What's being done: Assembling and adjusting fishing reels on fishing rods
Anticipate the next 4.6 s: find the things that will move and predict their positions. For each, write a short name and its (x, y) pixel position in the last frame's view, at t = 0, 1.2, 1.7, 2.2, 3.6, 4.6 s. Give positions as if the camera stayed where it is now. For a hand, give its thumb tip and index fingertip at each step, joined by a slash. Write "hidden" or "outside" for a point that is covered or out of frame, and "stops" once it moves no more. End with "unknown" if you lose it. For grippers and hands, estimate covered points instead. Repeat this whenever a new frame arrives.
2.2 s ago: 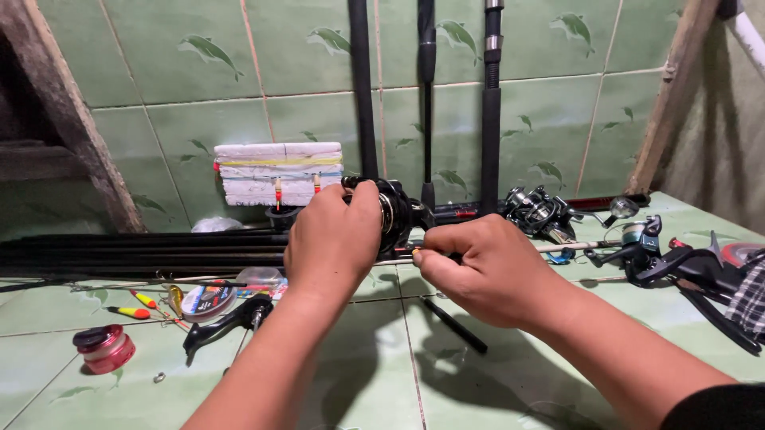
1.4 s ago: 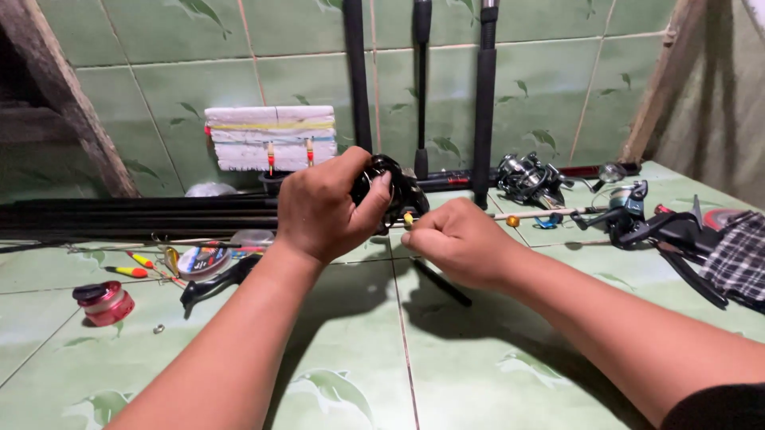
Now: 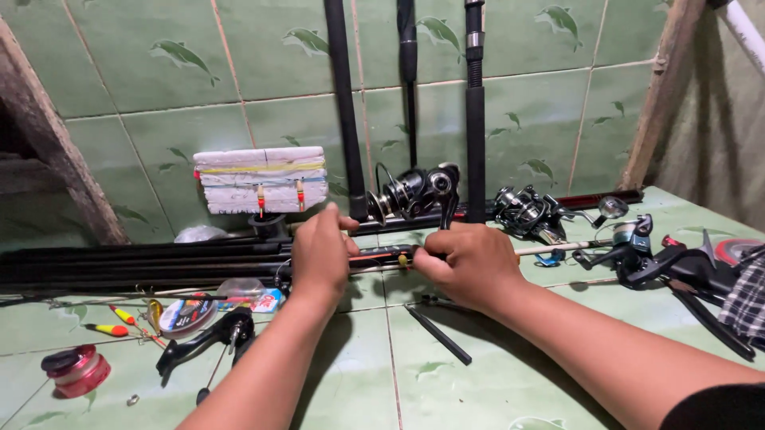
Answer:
black and gold spinning reel: (418, 193) (429, 181) (425, 175) (415, 175) (402, 181) (382, 203)
left hand: (334, 207)/(356, 225) (365, 225)/(365, 220) (372, 236)/(365, 235) (394, 245)/(382, 237) (347, 206)/(362, 208) (345, 218)/(353, 206)
right hand: (415, 253)/(444, 268) (475, 195)/(485, 218) (467, 187)/(479, 210) (452, 186)/(460, 205) (453, 192)/(452, 212) (443, 207)/(444, 229)

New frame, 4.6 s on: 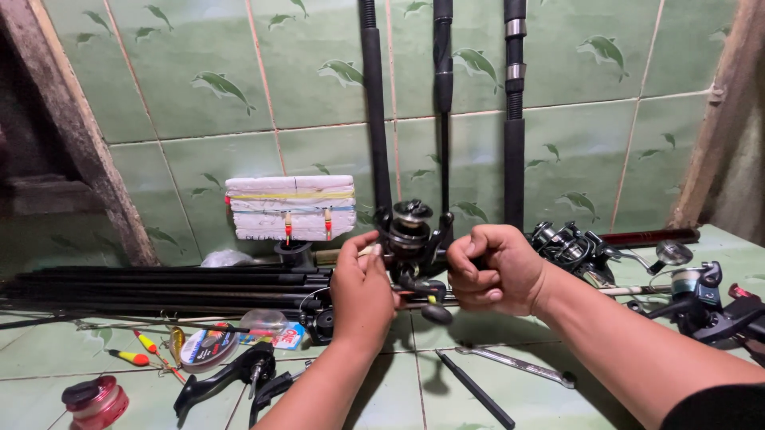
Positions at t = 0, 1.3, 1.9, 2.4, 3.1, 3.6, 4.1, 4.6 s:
black and gold spinning reel: (412, 242) (431, 245) stops
black reel body with metal shaft: (237, 370) (237, 370) (237, 370) (238, 375) (382, 289) (409, 311) (409, 319) (410, 318)
left hand: (372, 254)/(380, 241) (401, 286)/(410, 266) (380, 264)/(388, 253) (258, 313)/(263, 316) (360, 272)/(371, 275) (393, 287)/(415, 297) stops
right hand: (477, 247)/(478, 272) (447, 273)/(463, 275) (408, 281)/(402, 270) (255, 417)/(263, 403) (408, 267)/(401, 251) (445, 307)/(438, 303) (447, 308)/(441, 300) (449, 306)/(444, 306)

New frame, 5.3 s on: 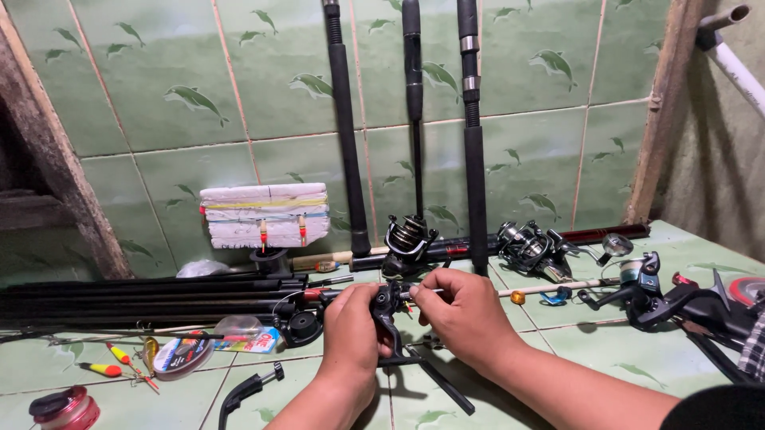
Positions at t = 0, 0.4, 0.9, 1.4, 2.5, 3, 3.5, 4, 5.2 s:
black reel body with metal shaft: (387, 313) (385, 313) (385, 313) (388, 313) (268, 270) (271, 259) (358, 289) (360, 285) (380, 290)
black reel rotor with bail wire: (302, 325) (302, 325) (302, 325) (302, 325) (300, 327) (333, 319) (421, 259) (413, 265) (407, 280)
left hand: (368, 287)/(389, 291) (367, 287)/(389, 291) (368, 288)/(389, 291) (369, 287)/(391, 292) (228, 262)/(248, 260) (234, 249)/(256, 243) (332, 269)/(348, 269) (339, 265)/(348, 261) (376, 270)/(382, 269)
right hand: (418, 293)/(420, 309) (419, 304)/(414, 299) (413, 297)/(416, 308) (417, 306)/(414, 298) (328, 325)/(304, 299) (355, 326)/(360, 313) (443, 266)/(439, 293) (434, 284)/(428, 297) (426, 298)/(417, 278)

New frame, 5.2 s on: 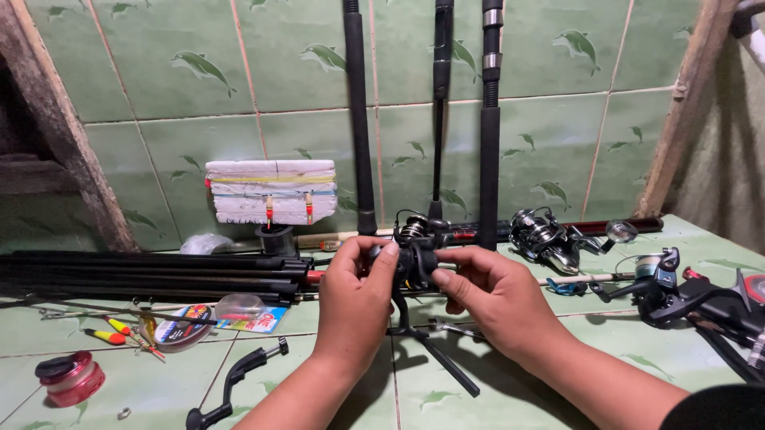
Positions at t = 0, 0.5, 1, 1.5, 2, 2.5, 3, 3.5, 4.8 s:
black reel body with metal shaft: (392, 272) (400, 272) (402, 270) (393, 272) (390, 268) (394, 270) (398, 273) (412, 261) (393, 277)
black reel rotor with bail wire: (420, 264) (424, 259) (432, 254) (420, 257) (418, 252) (422, 257) (429, 263) (447, 260) (418, 263)
left hand: (390, 251)/(395, 250) (384, 249)/(397, 245) (381, 251)/(396, 244) (374, 257)/(388, 251) (371, 250)/(387, 245) (374, 249)/(391, 245) (383, 248)/(400, 246) (411, 257)/(421, 244) (376, 250)/(397, 259)
right hand: (440, 282)/(431, 262) (445, 272)/(430, 263) (451, 267)/(453, 262) (484, 73)/(516, 56) (489, 135)/(501, 121) (434, 266)/(428, 257) (434, 284)/(428, 262) (459, 248)/(447, 271) (493, 256)/(459, 199)

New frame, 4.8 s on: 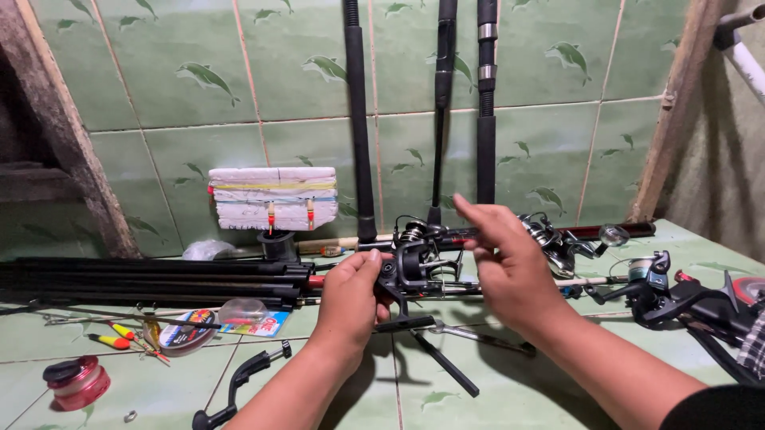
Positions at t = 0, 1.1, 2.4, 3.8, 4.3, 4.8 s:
left hand: (373, 254)/(394, 262) (360, 253)/(379, 255) (365, 256)/(388, 259) (357, 252)/(380, 255) (361, 254)/(383, 257) (362, 257)/(386, 258)
right hand: (486, 259)/(453, 203) (478, 281)/(457, 288) (478, 301)/(462, 300) (475, 295)/(463, 309) (477, 280)/(453, 285) (471, 288)/(426, 267)

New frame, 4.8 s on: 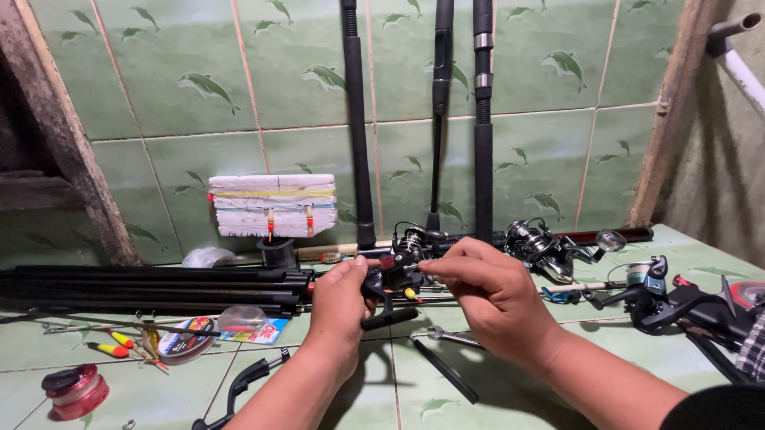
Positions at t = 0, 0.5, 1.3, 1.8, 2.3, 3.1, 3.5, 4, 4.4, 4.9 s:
black reel body with metal shaft: (375, 288) (380, 290) (373, 286) (384, 289) (391, 306) (360, 367) (360, 367) (360, 367) (360, 367) (392, 328)
black reel rotor with bail wire: (402, 272) (406, 278) (401, 267) (410, 272) (414, 296) (408, 326) (405, 341) (405, 341) (405, 341) (409, 325)
small silver nut: (129, 425) (129, 425) (129, 425) (129, 425) (129, 425) (129, 425) (129, 425) (245, 333) (317, 275) (435, 254)
left hand: (359, 263)/(383, 263) (364, 264)/(385, 271) (357, 255)/(379, 257) (367, 259)/(389, 266) (383, 281)/(384, 299) (268, 295)/(257, 315) (104, 357)/(116, 374) (119, 355)/(124, 373) (285, 278)/(301, 276) (410, 330)/(399, 301)
right hand: (467, 293)/(423, 273) (468, 292)/(419, 251) (473, 280)/(455, 287) (435, 287)/(431, 267) (433, 303)/(431, 303) (318, 330)/(305, 323) outside/(157, 422) (121, 423)/(123, 417) (326, 286)/(321, 278) (442, 265)/(438, 256)

